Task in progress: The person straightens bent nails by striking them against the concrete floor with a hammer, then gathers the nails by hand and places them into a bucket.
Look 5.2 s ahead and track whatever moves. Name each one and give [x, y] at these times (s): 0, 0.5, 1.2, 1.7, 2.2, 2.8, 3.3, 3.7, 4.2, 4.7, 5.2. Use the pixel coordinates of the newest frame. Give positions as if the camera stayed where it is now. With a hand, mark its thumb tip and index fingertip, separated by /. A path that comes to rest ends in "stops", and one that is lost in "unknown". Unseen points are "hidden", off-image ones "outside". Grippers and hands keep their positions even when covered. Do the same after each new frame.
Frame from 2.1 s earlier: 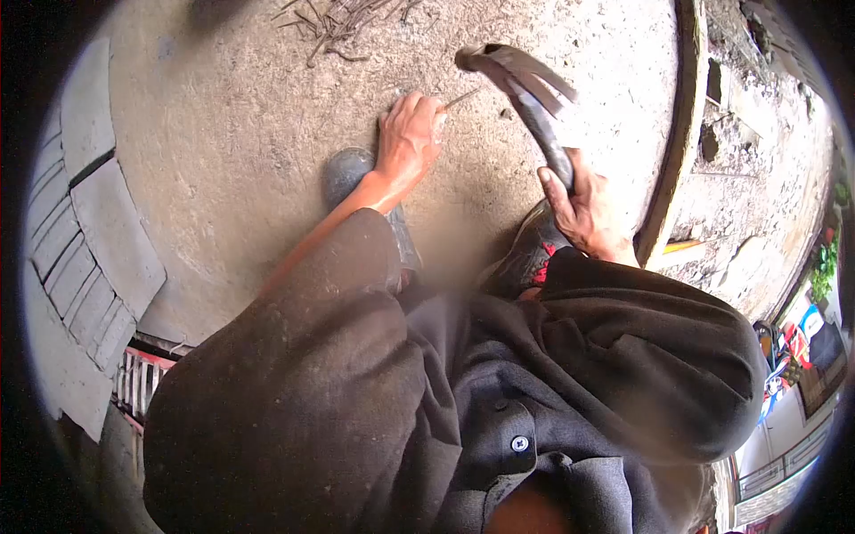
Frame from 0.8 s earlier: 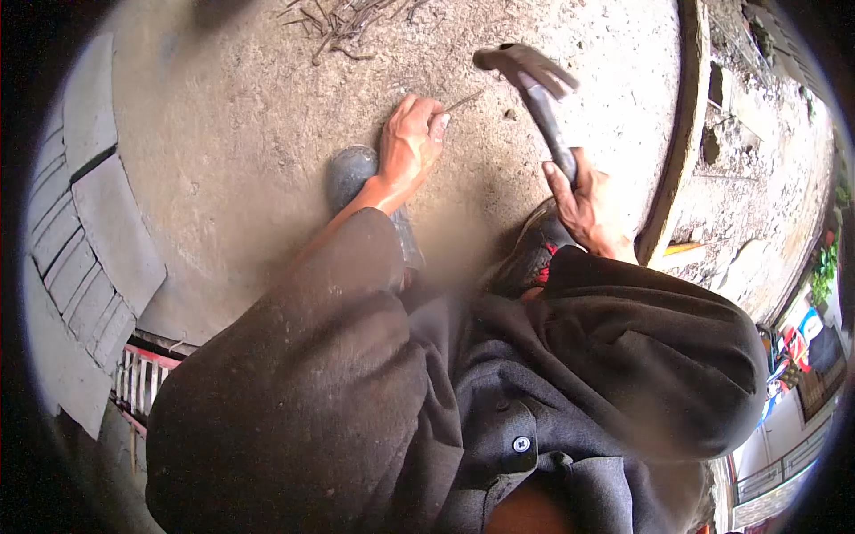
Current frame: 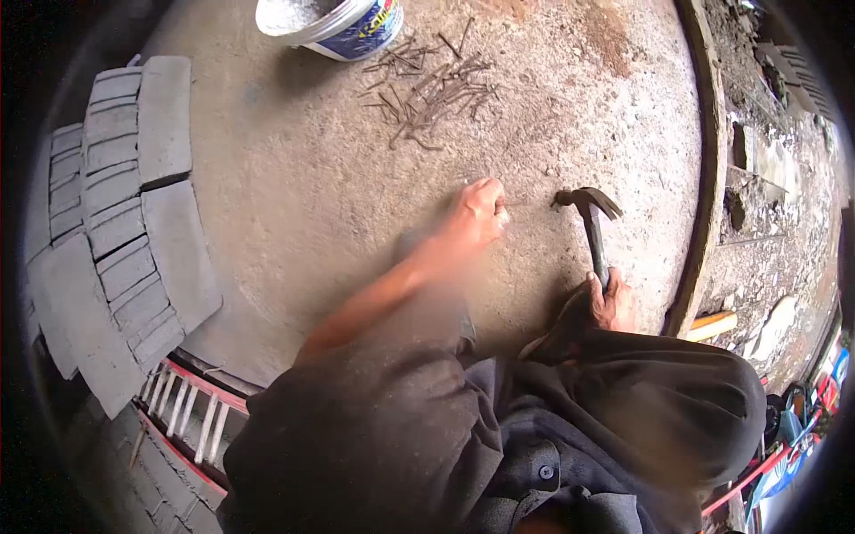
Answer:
claw hammer: [593, 235] [591, 235] [592, 235] [593, 236] [592, 235] [590, 232] [570, 222] [592, 219] [581, 215] [553, 227] [560, 223]
rusty nail: hidden hidden hidden [470, 143] [510, 202] [515, 195] [509, 192] [508, 190] [508, 191] stops
left hand: [500, 210]/[495, 207] [289, 1]/[273, 4] [418, 94]/[409, 92] [469, 161]/[461, 145] [490, 198]/[496, 178] [495, 207]/[496, 202] [492, 200]/[490, 195] stops
right hand: [591, 274]/[605, 281] [590, 274]/[604, 283] [590, 272]/[605, 281] [589, 272]/[603, 280] [587, 271]/[603, 281] [588, 278]/[600, 276] [577, 269]/[592, 257] [589, 267]/[604, 240] [582, 258]/[590, 257] [566, 259]/[582, 257] [579, 267]/[585, 251]

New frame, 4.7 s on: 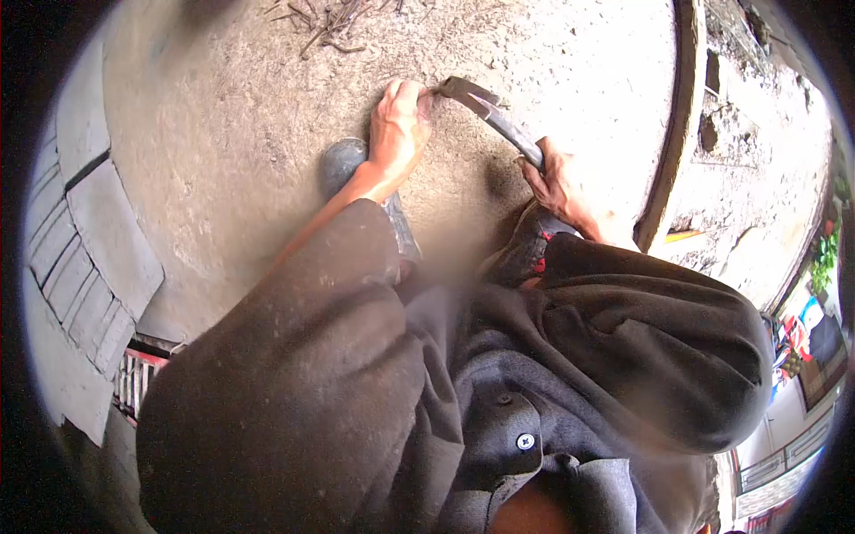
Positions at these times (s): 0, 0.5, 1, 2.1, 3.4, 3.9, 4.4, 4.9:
claw hammer: [502, 125] [511, 122] [537, 150] [538, 148] [538, 139] [544, 102] [544, 142] [542, 142]
rusty nail: [436, 91] [437, 90] outside hidden hidden hidden hidden hidden
rusty nail: hidden hidden hidden [407, 48] [440, 88] [442, 88] [430, 84] hidden
left hand: [426, 100]/[424, 96] [428, 101]/[425, 96] outside [398, 57]/[396, 44] [418, 102]/[414, 94] [419, 102]/[416, 97] [409, 101]/[405, 101] unknown
right hand: [521, 162]/[539, 160] [536, 171]/[542, 154] [543, 192]/[562, 200] [540, 190]/[563, 197] [544, 195]/[556, 188] [539, 161]/[552, 144] [549, 191]/[563, 193] [542, 190]/[560, 198]

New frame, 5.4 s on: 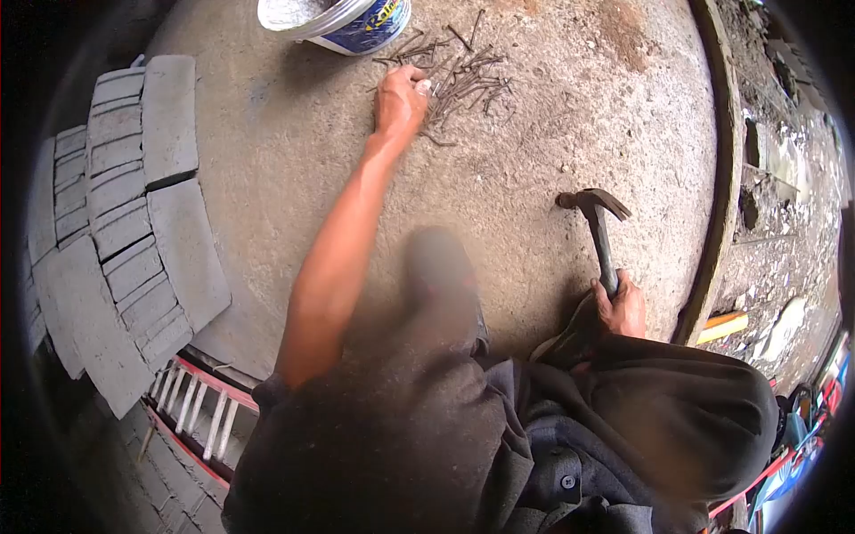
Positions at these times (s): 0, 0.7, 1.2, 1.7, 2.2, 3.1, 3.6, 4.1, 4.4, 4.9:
claw hammer: [600, 238] [600, 238] [599, 237] [599, 234] [601, 236] [600, 235] [598, 215] [596, 220] [590, 195] [609, 202]
rusty nail: [422, 80] [309, 5] hidden hidden hidden hidden hidden hidden hidden hidden
rusty nail: hidden hidden hidden hidden hidden [492, 148] [519, 186] stops
left hand: [426, 83]/[421, 78] [303, 3]/[300, 7] [412, 50]/[411, 43] [416, 37]/[410, 33] [401, 46]/[393, 34] [495, 152]/[487, 137] [497, 186]/[493, 178] stops
right hand: [597, 283]/[613, 287] [597, 282]/[613, 287] [597, 281]/[614, 286] [595, 280]/[613, 279] [596, 279]/[612, 282] [595, 280]/[611, 282] [603, 274]/[613, 262] [605, 276]/[614, 260] [597, 258]/[609, 258] [604, 265]/[611, 258]

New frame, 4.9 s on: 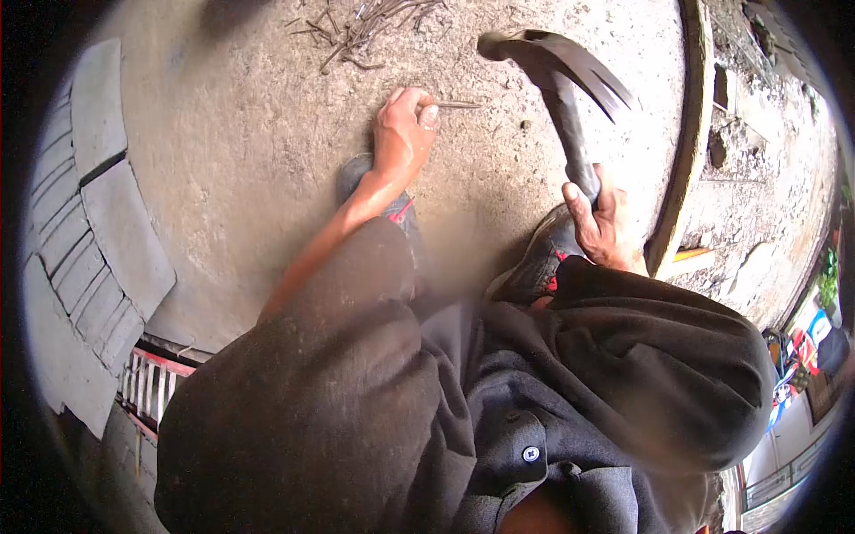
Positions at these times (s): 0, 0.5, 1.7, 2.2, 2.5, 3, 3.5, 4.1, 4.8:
claw hammer: [564, 115] [548, 146] [556, 163] [554, 160] [554, 153] [519, 125] [514, 122] [555, 166] [553, 165]
rusty nail: hidden hidden outside [397, 30] [446, 91] [444, 96] [445, 95] [446, 95] hidden
left hand: [431, 107]/[426, 102] [428, 110]/[431, 96] outside [393, 40]/[389, 30] [424, 109]/[422, 100] [425, 108]/[424, 102] [426, 109]/[425, 104] [427, 110]/[420, 105] outside
right hand: [561, 185]/[568, 179] [570, 221]/[563, 194] [556, 209]/[573, 215] [554, 208]/[573, 213] [555, 208]/[570, 208] [539, 188]/[555, 179] [529, 179]/[549, 177] [561, 215]/[579, 203] [558, 218]/[575, 209]

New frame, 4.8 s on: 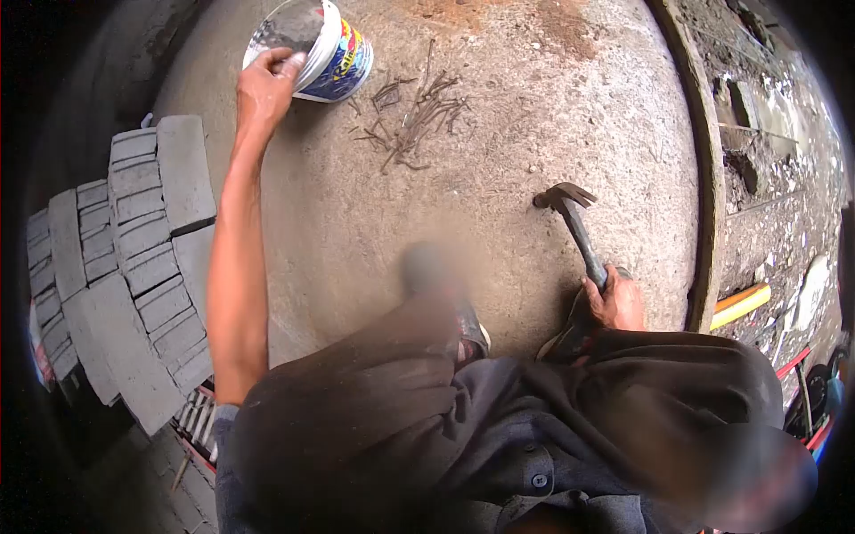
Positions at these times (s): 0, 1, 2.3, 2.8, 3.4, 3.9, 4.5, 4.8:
claw hammer: [578, 234] [575, 236] [581, 235] [552, 218] [518, 193] [505, 202] [558, 224] [565, 230]
rusty nail: [429, 59] [431, 56] [474, 184] [461, 190] [463, 191] [455, 193] [446, 190] hidden
left hand: [297, 56]/[283, 55] [439, 51]/[430, 43] [453, 186]/[451, 179] [439, 201]/[435, 196] [441, 203]/[438, 200] [442, 200]/[437, 197] [424, 188]/[423, 181] [275, 71]/[266, 72]
right hand: [587, 280]/[605, 270] [583, 278]/[599, 274] [581, 273]/[597, 262] [556, 256]/[571, 247] [527, 229]/[541, 219] [528, 230]/[545, 226] [567, 256]/[584, 251] [571, 262]/[588, 267]

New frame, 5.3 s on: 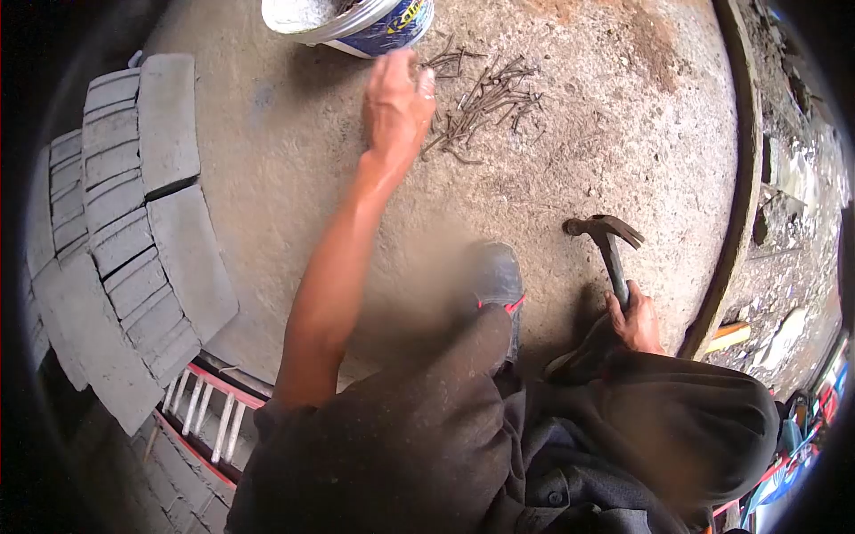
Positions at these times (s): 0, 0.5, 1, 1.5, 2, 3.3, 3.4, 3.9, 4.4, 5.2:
claw hammer: [612, 262] [612, 262] [609, 253] [610, 254] [610, 249] [594, 231] [605, 226] [620, 234] [598, 233] [627, 247]
rusty nail: hidden hidden [547, 189] [543, 190] [540, 191] [544, 204] stops
left hand: [424, 74]/[408, 53] [438, 91]/[425, 74] [523, 206]/[517, 195] [544, 207]/[536, 202] [526, 207]/[524, 200] [533, 215]/[530, 211] stops
right hand: [611, 294]/[625, 299] [610, 295]/[623, 298] [606, 290]/[620, 293] [606, 290]/[620, 294] [604, 294]/[615, 294] [609, 270]/[619, 264] [612, 270]/[621, 261] [613, 273]/[621, 264] [613, 267]/[621, 259] [624, 291]/[636, 276]

